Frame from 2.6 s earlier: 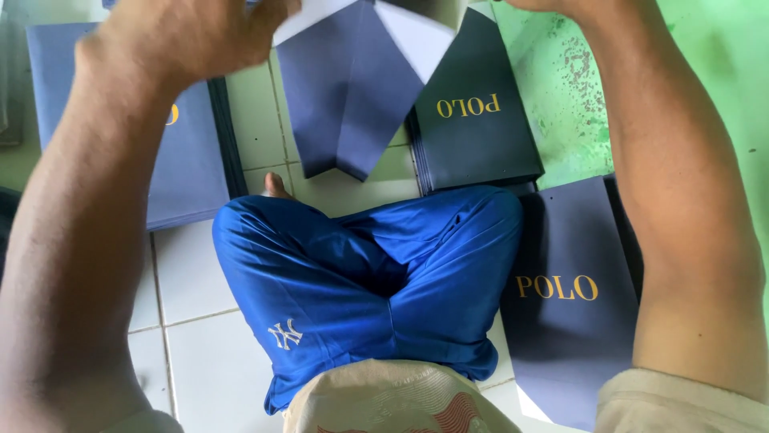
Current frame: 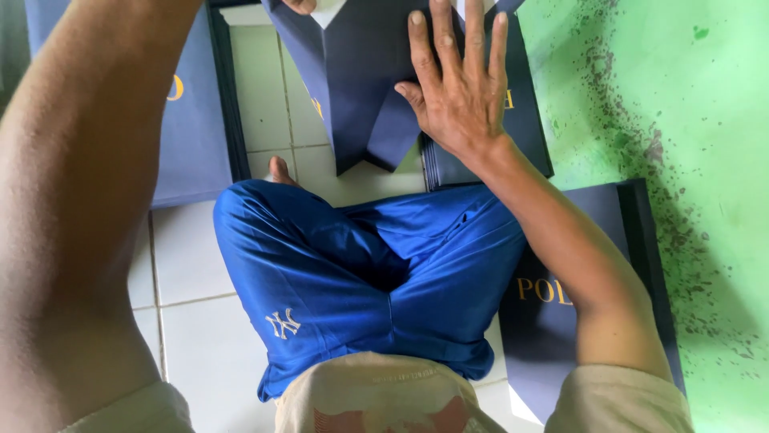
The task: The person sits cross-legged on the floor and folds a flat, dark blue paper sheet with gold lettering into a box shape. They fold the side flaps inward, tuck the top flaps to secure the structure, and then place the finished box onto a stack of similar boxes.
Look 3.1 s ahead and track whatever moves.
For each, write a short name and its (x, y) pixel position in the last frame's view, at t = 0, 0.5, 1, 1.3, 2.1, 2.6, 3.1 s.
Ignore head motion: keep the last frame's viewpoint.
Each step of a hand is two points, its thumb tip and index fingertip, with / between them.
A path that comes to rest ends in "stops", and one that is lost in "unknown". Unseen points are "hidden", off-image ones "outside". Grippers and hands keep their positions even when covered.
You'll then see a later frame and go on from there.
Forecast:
right hand: (390, 89)/(415, 15) (398, 96)/(416, 18) (381, 98)/(404, 22) (411, 103)/(401, 35) (410, 72)/(443, 12) (402, 81)/(419, 15) (391, 76)/(408, 20)

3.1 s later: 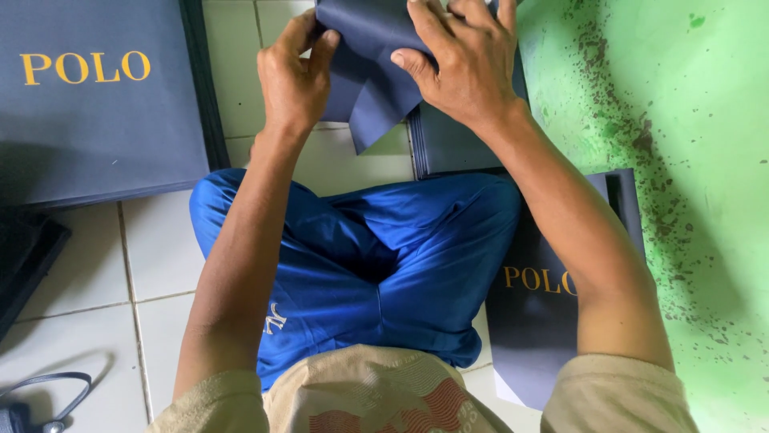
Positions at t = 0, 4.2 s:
dark blue POLO paper bag with white inner flaps: (375, 54) (401, 63)
left hand: (334, 35)/(325, 13) (396, 78)/(323, 36)
right hand: (390, 54)/outside (363, 37)/(330, 9)

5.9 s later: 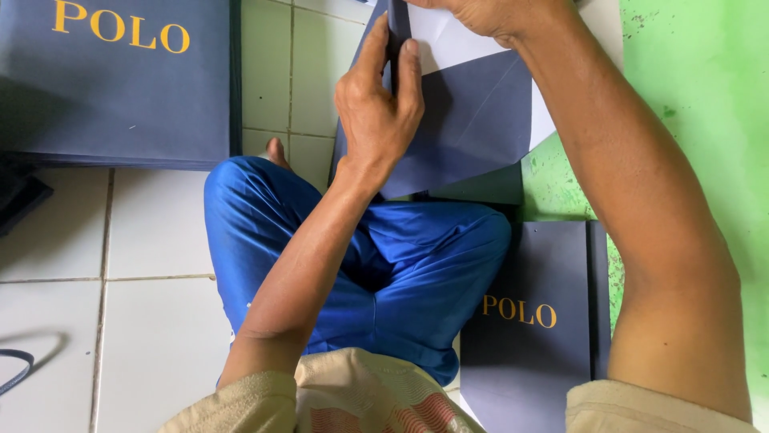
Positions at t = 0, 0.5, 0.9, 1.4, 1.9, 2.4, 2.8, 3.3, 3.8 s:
dark blue POLO paper bag with white inner flaps: (454, 96) (466, 102) (473, 119) (482, 125) (473, 124) (471, 117) (469, 122) (471, 122) (478, 122)
left hand: (411, 49)/(388, 16) (389, 26)/(388, 11) (444, 155)/(391, 98) (436, 141)/(427, 111) (439, 136)/(408, 73) (449, 143)/(413, 81) (459, 146)/(413, 85) (458, 138)/(422, 86) (441, 133)/(422, 87)

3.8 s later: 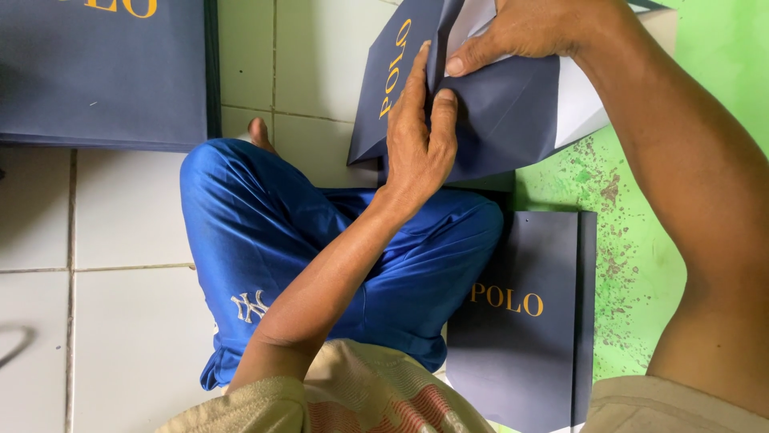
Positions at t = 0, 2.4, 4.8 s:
dark blue POLO paper bag with white inner flaps: (481, 84) (476, 99) (440, 41)
left hand: (443, 94)/(424, 43) (434, 21)/(447, 5) (473, 72)/(463, 45)

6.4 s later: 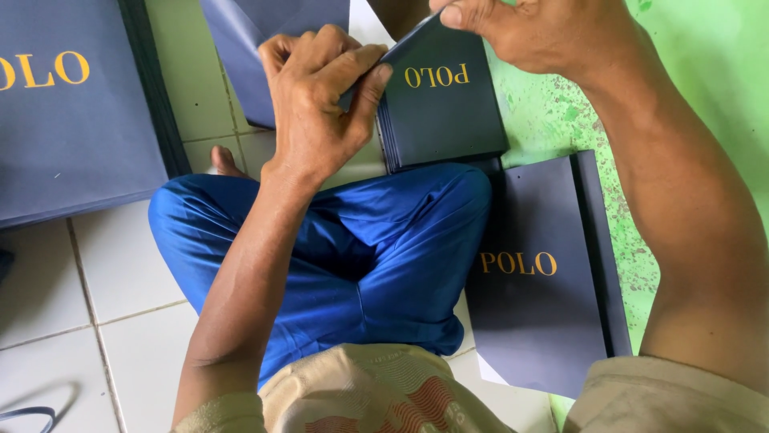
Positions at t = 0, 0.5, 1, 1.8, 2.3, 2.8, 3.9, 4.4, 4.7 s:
dark blue POLO paper bag with white inner flaps: (324, 42) (321, 41) (312, 46) (323, 51) (354, 55) (377, 54) (352, 83) (340, 85) (336, 88)
left hand: (386, 60)/(384, 57) (397, 62)/(385, 71) (363, 75)/(360, 87) (389, 101)/(352, 109) (265, 43)/outside (331, 84)/(299, 56) (363, 131)/(319, 90) (368, 112)/(308, 79) (348, 102)/(316, 73)

